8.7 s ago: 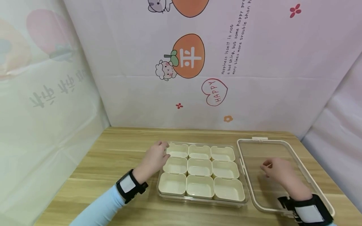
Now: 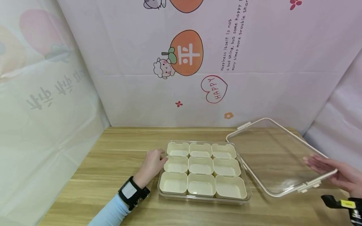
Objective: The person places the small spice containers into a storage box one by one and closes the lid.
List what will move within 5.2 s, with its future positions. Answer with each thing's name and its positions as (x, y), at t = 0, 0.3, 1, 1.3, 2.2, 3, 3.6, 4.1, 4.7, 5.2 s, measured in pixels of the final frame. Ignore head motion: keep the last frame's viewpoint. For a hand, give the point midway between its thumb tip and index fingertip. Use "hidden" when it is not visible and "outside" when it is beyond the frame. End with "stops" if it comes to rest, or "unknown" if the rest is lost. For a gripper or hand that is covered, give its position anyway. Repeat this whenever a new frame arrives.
clear storage box lid with cream rim and latches: (277, 156) (279, 155) (284, 153) (283, 150) (264, 150) (242, 155) (229, 159) (223, 160) (214, 162) (208, 164)
left hand: (170, 156) (170, 156) (169, 156) (169, 157) (169, 157) (169, 158) (169, 158) (168, 160) (162, 163) (153, 162)
right hand: (318, 158) (321, 156) (330, 150) (328, 148) (308, 149) (285, 150) (266, 141) (258, 139) (248, 139) (239, 140)

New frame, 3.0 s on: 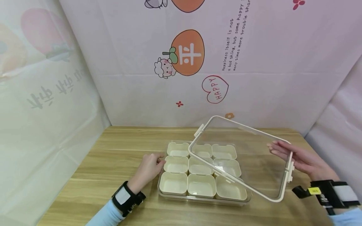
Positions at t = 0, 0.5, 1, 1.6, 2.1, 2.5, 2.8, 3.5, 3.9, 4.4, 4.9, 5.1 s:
clear storage box lid with cream rim and latches: (243, 156) (229, 160) (223, 161) (215, 163) (208, 165) (206, 166) stops
left hand: (169, 158) (169, 159) (168, 160) (162, 164) (153, 162) (149, 160) (150, 160) stops
right hand: (286, 152) (267, 142) (259, 140) (248, 140) (240, 141) (235, 142) (233, 142) (232, 144) (235, 144) (237, 143) (237, 140) (237, 139)

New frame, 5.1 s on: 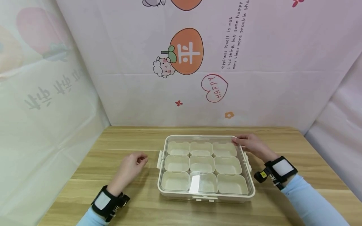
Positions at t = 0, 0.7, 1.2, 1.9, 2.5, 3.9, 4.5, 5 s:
left hand: (152, 158) (161, 145) (190, 131) (204, 131) (202, 135) (144, 137) (138, 143) (138, 144)

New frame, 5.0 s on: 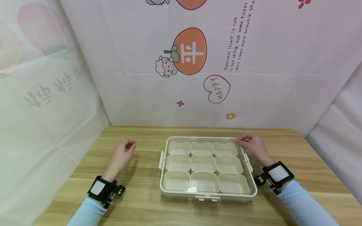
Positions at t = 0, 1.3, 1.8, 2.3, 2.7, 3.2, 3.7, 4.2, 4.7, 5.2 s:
left hand: (139, 144) (167, 149) (173, 153) (174, 154) (170, 156) (172, 157) (173, 157) (174, 158) (212, 190) (220, 199)
right hand: (240, 141) (239, 142) (245, 149) (249, 150) (254, 158) (253, 159) (253, 160) (255, 156) (222, 138) (207, 139)

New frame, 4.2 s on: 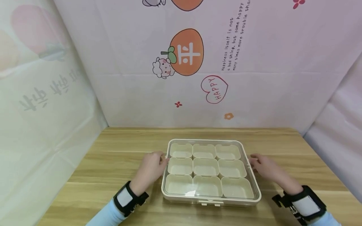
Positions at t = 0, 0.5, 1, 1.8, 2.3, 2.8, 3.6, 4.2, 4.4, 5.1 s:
left hand: (173, 159) (212, 190) (220, 199) (219, 203) (216, 199) (215, 199) (213, 197) (217, 199) (216, 199) (220, 202)
right hand: (253, 155) (221, 139) (205, 140) (204, 141) (203, 139) stops

